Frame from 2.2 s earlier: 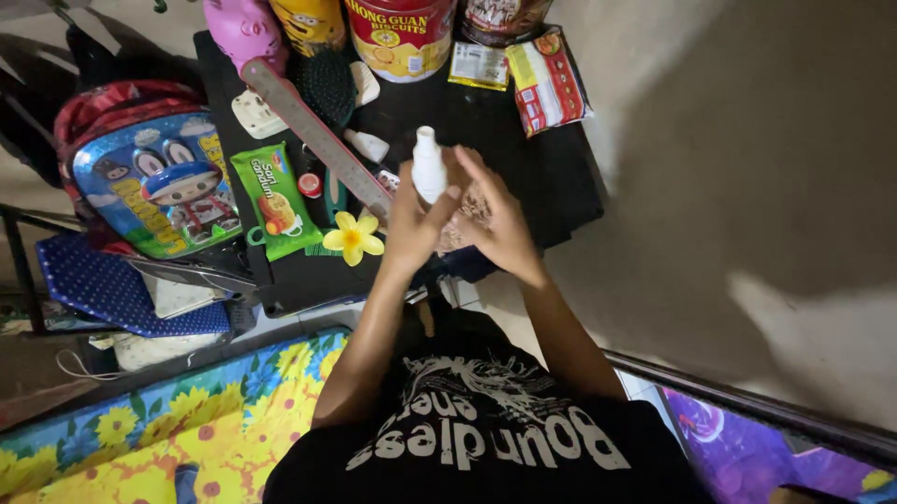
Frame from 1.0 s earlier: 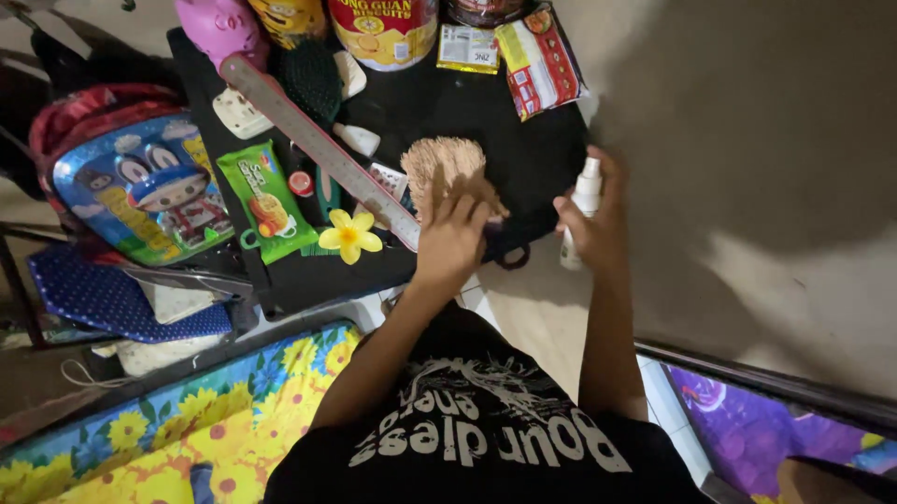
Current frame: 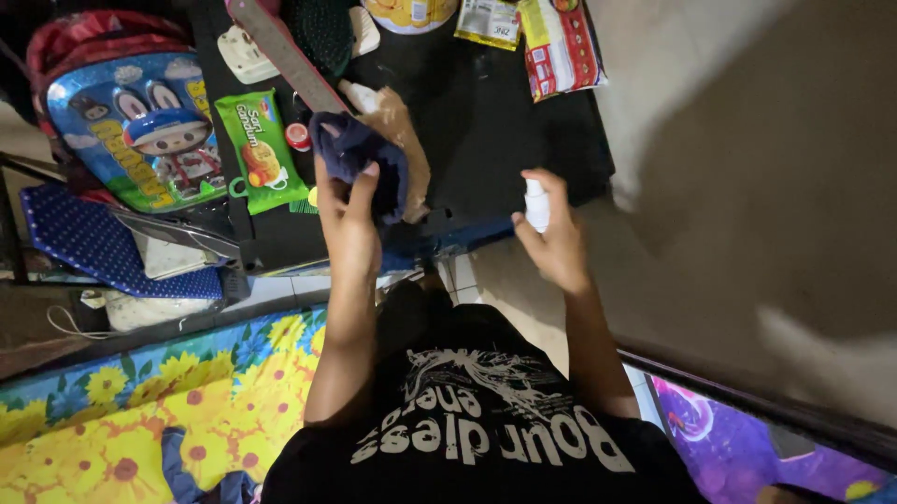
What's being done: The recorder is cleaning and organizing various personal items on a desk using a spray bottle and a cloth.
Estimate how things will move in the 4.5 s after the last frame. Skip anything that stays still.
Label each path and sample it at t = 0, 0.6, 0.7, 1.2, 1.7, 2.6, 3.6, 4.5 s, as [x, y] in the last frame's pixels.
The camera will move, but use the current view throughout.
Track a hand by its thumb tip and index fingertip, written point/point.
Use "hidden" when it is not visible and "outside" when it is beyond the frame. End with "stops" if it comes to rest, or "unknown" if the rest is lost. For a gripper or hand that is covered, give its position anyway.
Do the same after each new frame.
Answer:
white spray bottle: [537, 207] [605, 204] [607, 207] [595, 214] [533, 195] [490, 105] [549, 142] [581, 195]
beige and navy cloth: [376, 154] [496, 153] [501, 154] [498, 158] [411, 135] [355, 74] [413, 82] [457, 138]
left hand: [371, 167]/[335, 129] [469, 175]/[471, 135] [479, 180]/[477, 141] [475, 191]/[466, 148] [417, 165]/[378, 127] [367, 111]/[327, 90] [415, 119]/[383, 74] [455, 168]/[431, 143]
right hand: [517, 216]/[533, 174] [580, 207]/[608, 170] [582, 208]/[608, 176] [569, 219]/[596, 181] [511, 198]/[528, 162] [466, 115]/[483, 65] [522, 152]/[549, 105] [550, 200]/[582, 165]

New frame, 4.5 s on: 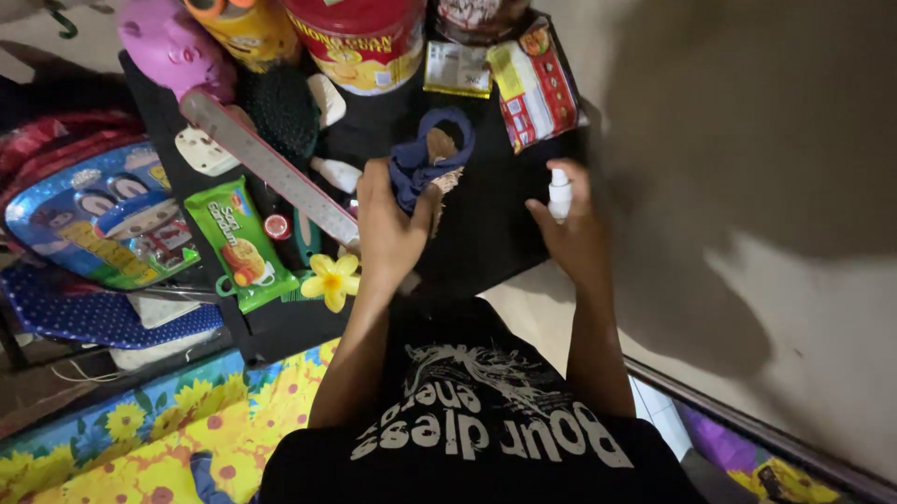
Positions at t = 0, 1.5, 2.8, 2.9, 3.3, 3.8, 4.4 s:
white spray bottle: [559, 196] [527, 228] [415, 196] [417, 197] [375, 191] [351, 173] [345, 168]
beige and navy cloth: [429, 161] [419, 188] [457, 200] [452, 192] [438, 145] [440, 128] [391, 151]
left hand: [432, 188]/[405, 168] [424, 215]/[391, 196] [438, 229]/[418, 202] [436, 225]/[420, 200] [401, 219]/[387, 195] [381, 201]/[365, 179] [377, 202]/[346, 174]
right hand: [530, 204]/[556, 167] [501, 232]/[523, 198] [457, 184]/[483, 132] [441, 176]/[465, 122] [434, 148]/[427, 107] [436, 146]/[430, 108] [413, 178]/[377, 149]

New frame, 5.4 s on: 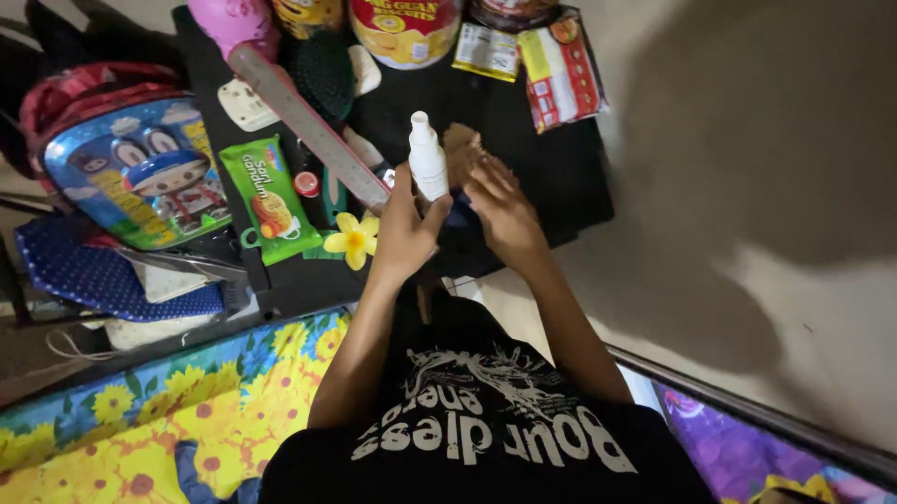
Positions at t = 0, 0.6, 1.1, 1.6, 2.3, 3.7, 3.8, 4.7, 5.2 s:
white spray bottle: [428, 161] [485, 174] [445, 160] [409, 133] [404, 103] [389, 125] stops
beige and navy cloth: [465, 171] [561, 165] [490, 187] [440, 115] [461, 106] [476, 158] [475, 160] [493, 155] [579, 142]
red and white noodle packet: [562, 73] [562, 73] [562, 73] [562, 73] [562, 73] [562, 73] [562, 73] [562, 73] [586, 56]
left hand: [448, 199]/[429, 164] [491, 210]/[474, 176] [459, 193]/[438, 162] [429, 155]/[402, 118] [423, 132]/[396, 87] [453, 177]/[431, 146] [456, 184]/[432, 150] [480, 157]/[465, 136] [568, 108]/[547, 53]
right hand: [477, 203]/[464, 175] [572, 189]/[569, 153] [499, 206]/[493, 173] [461, 142]/[435, 107] [484, 130]/[466, 94] [495, 180]/[487, 135] [496, 176]/[484, 133] [518, 179]/[506, 138] [589, 166]/[597, 104]

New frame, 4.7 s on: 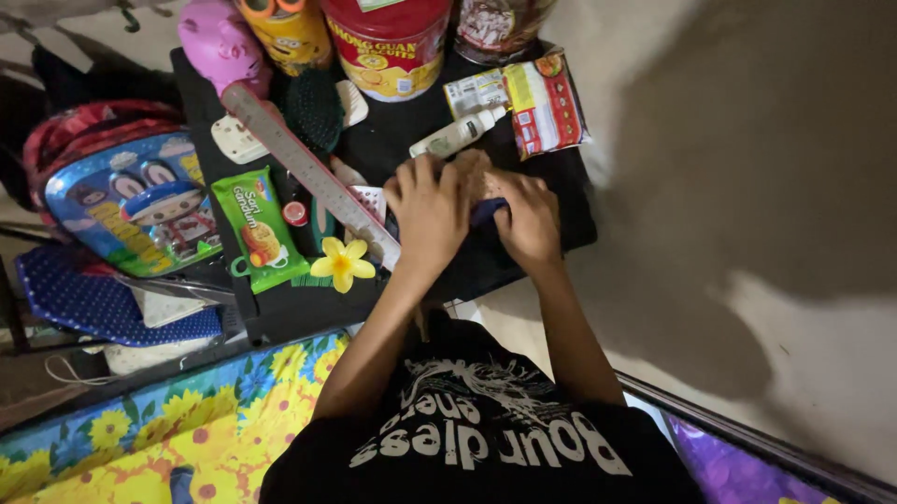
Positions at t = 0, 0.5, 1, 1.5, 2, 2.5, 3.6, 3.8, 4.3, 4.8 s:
beige and navy cloth: [479, 185] [573, 166] [552, 172] [564, 143] [559, 132] [552, 94] [524, 100] [532, 119] [482, 112] [496, 216]
red and white noodle packet: [544, 105] [550, 99] [519, 106] [455, 141] [454, 252] stops
small yellow sachet: [475, 94] [475, 94] [475, 94] [475, 94] [462, 115] [453, 131] [449, 144] [445, 145] [427, 128] [434, 151]
left hand: [467, 187]/[452, 168] [548, 140]/[526, 90] [516, 135]/[493, 79] [451, 166]/[438, 104] [521, 111]/[524, 85] [493, 169]/[493, 158] [474, 176]/[467, 149] [459, 175]/[450, 154] [451, 169]/[435, 147] [530, 74]/[478, 12]
right hand: [504, 207]/[491, 169] [570, 193]/[574, 136] [553, 197]/[542, 167] [580, 169]/[584, 136] [532, 186]/[549, 134] [548, 137]/[555, 93] [525, 132]/[526, 95] [512, 163]/[521, 124] [489, 147]/[468, 111] [548, 84]/[593, 5]

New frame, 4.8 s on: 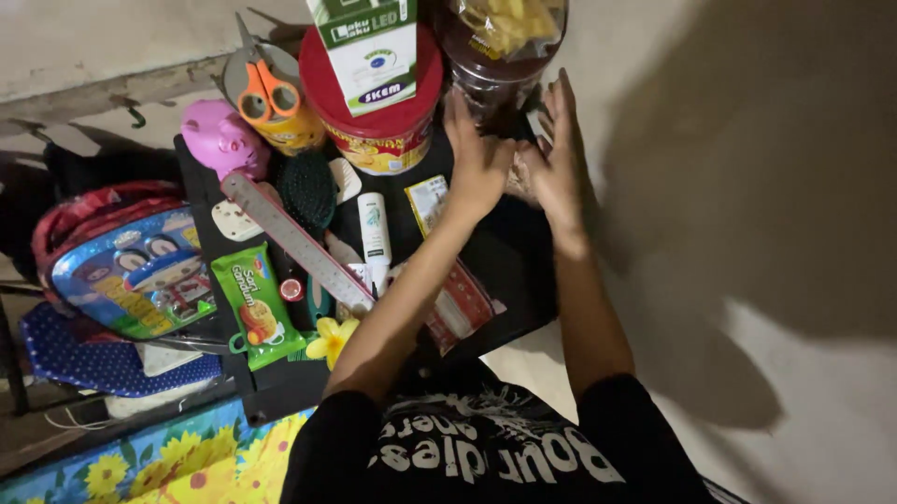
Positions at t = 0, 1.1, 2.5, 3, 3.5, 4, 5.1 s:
clear jar with brown lid: [496, 70] [511, 68] [486, 176] [444, 195] [438, 201] [413, 207] [251, 277]
plastic bag of yellow chips: [507, 24] [518, 12] [493, 125] [439, 147] [432, 157] [412, 168] [179, 239]
left hand: [508, 139]/[457, 86] [498, 149]/[457, 94] [465, 239]/[422, 180] [428, 262]/[375, 207] [441, 245]/[367, 198] [408, 246]/[327, 204] [227, 311]/[155, 287]
right hand: [526, 145]/[562, 75] [525, 149]/[556, 88] [519, 222]/[544, 161] [501, 235]/[504, 185] [490, 233]/[502, 172] [479, 242]/[486, 176] [328, 280]/[317, 228]

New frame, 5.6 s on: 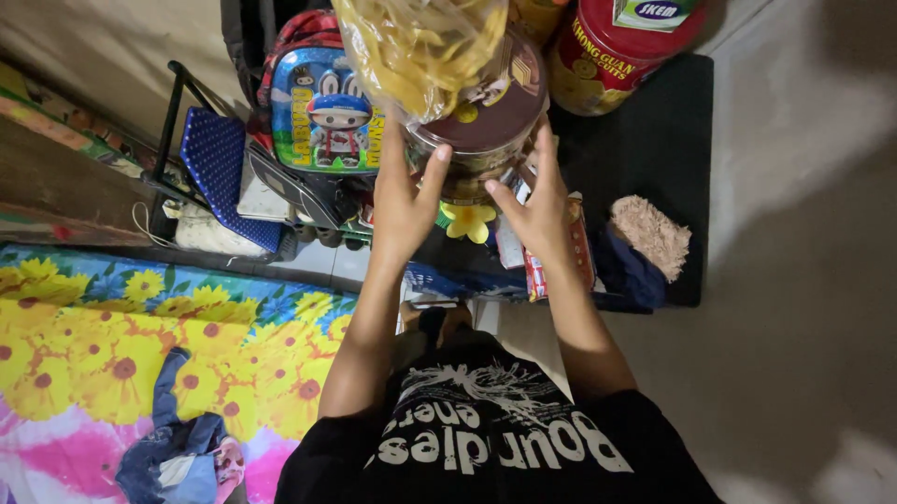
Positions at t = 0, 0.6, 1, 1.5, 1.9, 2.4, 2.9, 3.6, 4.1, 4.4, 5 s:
beige and navy cloth: [643, 249] [643, 249] [643, 249] [643, 249] [643, 249] [643, 249] [643, 249] [620, 248] [666, 186] [682, 143] [734, 90]
clear jar with brown lid: [472, 126] [514, 115] [508, 107] [490, 103] [491, 111] [486, 121] [498, 154] stops
plastic bag of yellow chips: [423, 49] [493, 41] [483, 27] [480, 21] [503, 40] [491, 70] [503, 106] stops
left hand: [443, 154]/[391, 112] [511, 117]/[430, 55] [503, 85]/[443, 69] [496, 93]/[445, 61] [505, 111]/[411, 55] [509, 159]/[408, 66] [500, 168]/[389, 93] [610, 243]/[619, 210] [630, 220]/[649, 181] [656, 179]/[666, 136] [699, 128]/[693, 82]
right hand: [490, 184]/[543, 119] [504, 188]/[578, 124] [497, 177]/[595, 93] [508, 88]/[523, 40] [553, 100]/[566, 94] [506, 136]/[557, 58] [503, 166]/[580, 68] [637, 254]/[634, 234] [630, 215]/[653, 177] [650, 173]/[671, 132] [688, 112]/[707, 72]

